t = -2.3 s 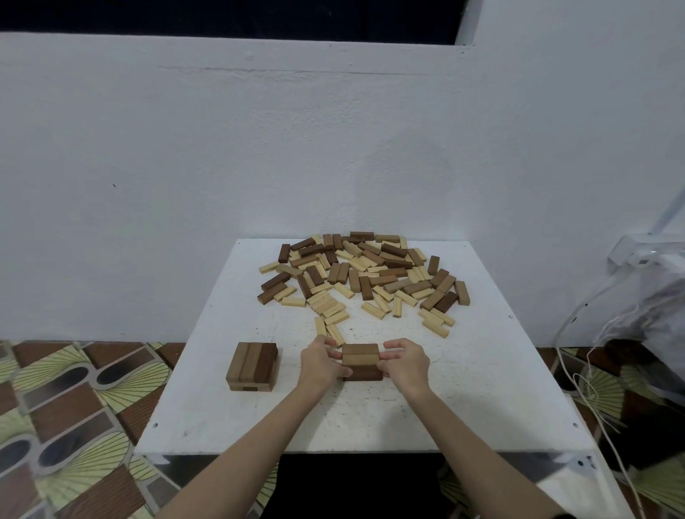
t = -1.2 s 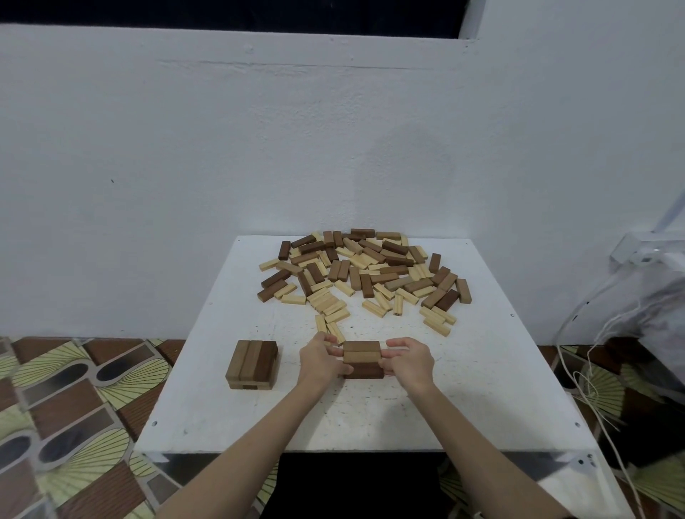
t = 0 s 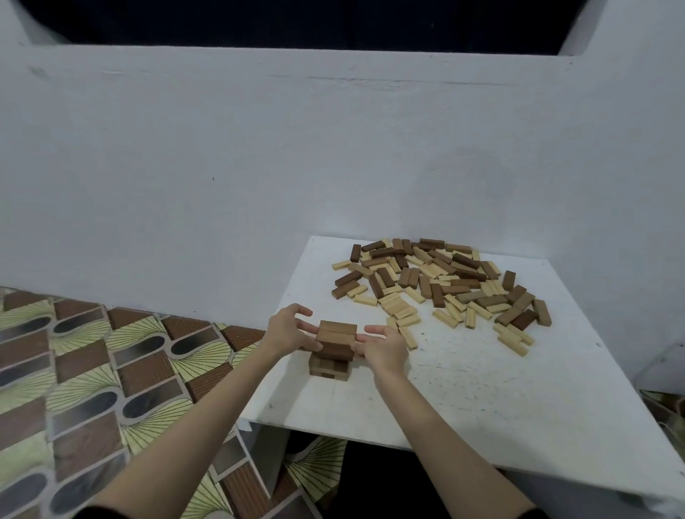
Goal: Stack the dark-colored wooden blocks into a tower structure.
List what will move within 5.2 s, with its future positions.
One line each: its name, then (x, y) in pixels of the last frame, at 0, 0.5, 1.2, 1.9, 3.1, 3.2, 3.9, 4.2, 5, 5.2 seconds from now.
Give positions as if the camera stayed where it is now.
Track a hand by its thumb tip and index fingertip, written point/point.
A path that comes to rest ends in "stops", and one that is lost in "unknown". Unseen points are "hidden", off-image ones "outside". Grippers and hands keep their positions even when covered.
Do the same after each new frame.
left hand: (318, 353)/(311, 320) (313, 356)/(307, 323) (315, 356)/(308, 324) (319, 367)/(330, 293) (323, 377)/(335, 309) (322, 376)/(334, 309) (330, 375)/(338, 314) (329, 375)/(339, 310) (309, 283)/(301, 332) (310, 283)/(301, 323)
right hand: (354, 348)/(364, 332) (347, 352)/(359, 337) (348, 354)/(360, 338) (361, 350)/(357, 302) (332, 380)/(340, 302) (332, 380)/(340, 302) (331, 376)/(339, 299) (332, 377)/(340, 298) (367, 295)/(363, 330) (367, 290)/(355, 326)

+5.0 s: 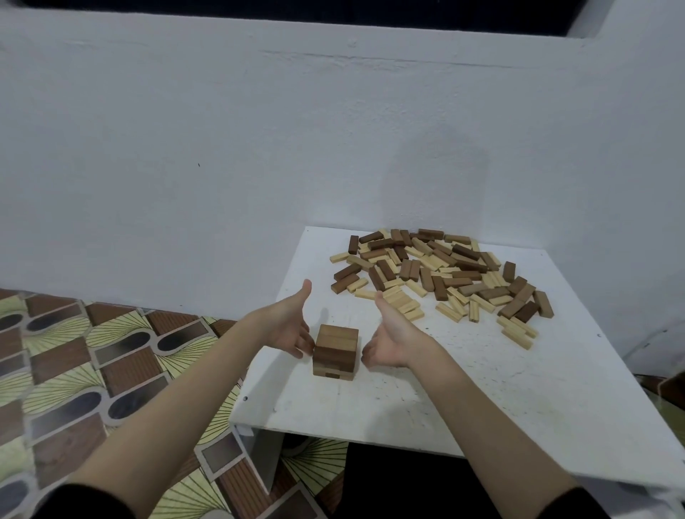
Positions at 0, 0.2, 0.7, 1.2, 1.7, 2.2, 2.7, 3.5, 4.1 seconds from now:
row of three brown wooden blocks with a dark middle: (520, 306) (520, 306) (520, 306) (520, 306) (520, 306) (520, 306) (505, 316) (505, 316) (525, 343)
medium brown wooden block: (544, 304) (544, 304) (544, 304) (544, 304) (544, 304) (544, 304) hidden hidden (530, 314)
left hand: (313, 280)/(303, 330) (313, 279)/(303, 320) (318, 278)/(304, 316) (325, 275)/(320, 299) (376, 285)/(375, 284) (384, 264)/(368, 257) (402, 280)/(383, 267) (519, 355)/(523, 347) (479, 340)/(471, 337)
right hand: (373, 290)/(366, 326) (372, 285)/(358, 321) (368, 281)/(348, 319) (379, 290)/(374, 315) (388, 341)/(382, 328) (478, 292)/(485, 279) (505, 301)/(507, 317) (506, 316)/(494, 308) (524, 338)/(513, 328)

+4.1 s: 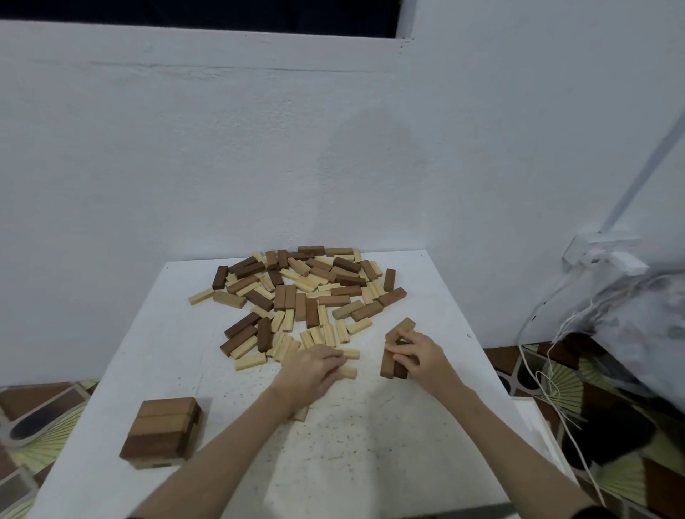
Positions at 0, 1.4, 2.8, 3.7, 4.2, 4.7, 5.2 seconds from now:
row of three brown wooden blocks with a dark middle: (395, 364) (330, 406) (326, 412) (303, 424) stops
left hand: (344, 374)/(343, 368) (305, 435)/(298, 404) (321, 440)/(318, 370) (310, 452)/(300, 376) (309, 452)/(299, 373) (310, 446)/(300, 372) (306, 449)/(295, 368)
right hand: (398, 356)/(388, 347) (323, 428)/(338, 358) (328, 444)/(331, 356) (309, 453)/(309, 365) stops

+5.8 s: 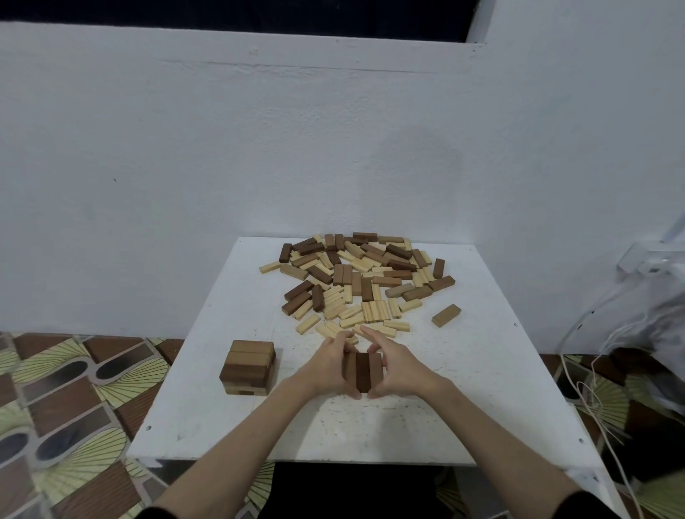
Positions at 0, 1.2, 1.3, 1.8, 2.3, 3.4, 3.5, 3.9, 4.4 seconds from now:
row of three brown wooden blocks with a dark middle: (363, 371) (347, 349) (334, 346) (263, 347) (241, 353) stops
left hand: (363, 397)/(354, 333) (347, 373)/(335, 308) (334, 368)/(324, 304) (262, 370)/(261, 304) (238, 378)/(239, 314) (235, 388)/(244, 311) (236, 388)/(245, 312) (239, 384)/(247, 314) (244, 386)/(251, 314)
right hand: (366, 397)/(359, 325) (343, 373)/(347, 298) (329, 369)/(335, 293) (256, 370)/(270, 291) (233, 379)/(246, 300) (248, 389)/(262, 305) (248, 390)/(261, 307) (248, 387)/(258, 306) (244, 386)/(254, 306)

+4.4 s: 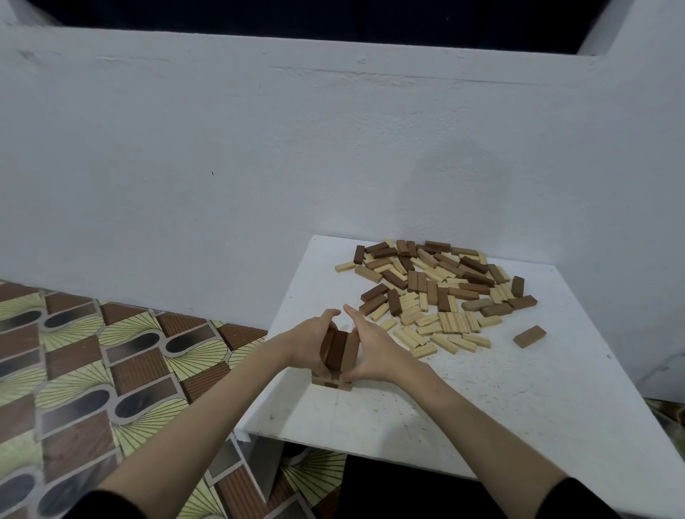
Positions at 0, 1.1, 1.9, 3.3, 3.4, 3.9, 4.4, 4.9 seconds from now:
left hand: (333, 378)/(340, 310) (325, 290)/(303, 328) (326, 284)/(309, 316) (326, 382)/(332, 306) (327, 383)/(335, 310) (333, 378)/(338, 310) (355, 343)/(347, 309) (364, 296)/(363, 288)
right hand: (335, 378)/(344, 302) (351, 295)/(371, 312) (353, 291)/(362, 312) (337, 389)/(352, 297) (336, 391)/(349, 299) (331, 378)/(346, 294) (364, 379)/(365, 298) (401, 315)/(398, 308)

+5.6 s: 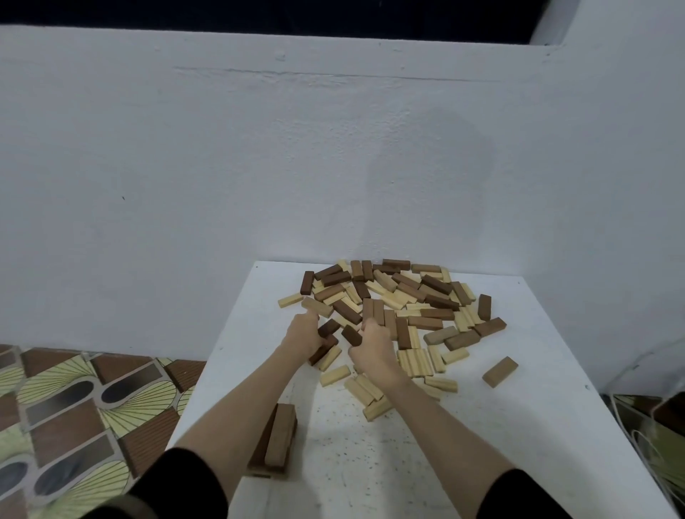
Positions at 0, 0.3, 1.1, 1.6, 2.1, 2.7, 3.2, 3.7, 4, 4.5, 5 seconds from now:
dark brown wooden block: (352, 336) (371, 320) (418, 369) (439, 434) (450, 437) (454, 466) (413, 466) (409, 461) stops
dark brown wooden block: (327, 329) (315, 325) (343, 324) (387, 415) (393, 404) (403, 428) (403, 430) (406, 426) stops
reddish-brown wooden block: (323, 349) (323, 349) (362, 344) (411, 445) (402, 443) (407, 444) (404, 445) (405, 441) stops
left hand: (331, 338)/(314, 320) (308, 324)/(303, 320) (360, 347)/(345, 331) (404, 440)/(390, 426) (388, 417)/(384, 404) (407, 450)/(398, 403) (408, 473)/(396, 407) (400, 467)/(380, 400) (400, 463)/(373, 407) (398, 457)/(374, 411) (393, 452)/(373, 413)
right hand: (356, 350)/(361, 333) (371, 336)/(378, 328) (431, 373)/(425, 365) (445, 435)/(448, 427) (469, 437)/(461, 424) (467, 445)/(451, 448) (429, 453)/(431, 431) (428, 454)/(430, 415) (428, 453)/(428, 416) (429, 451)/(429, 417) (426, 446)/(430, 417)

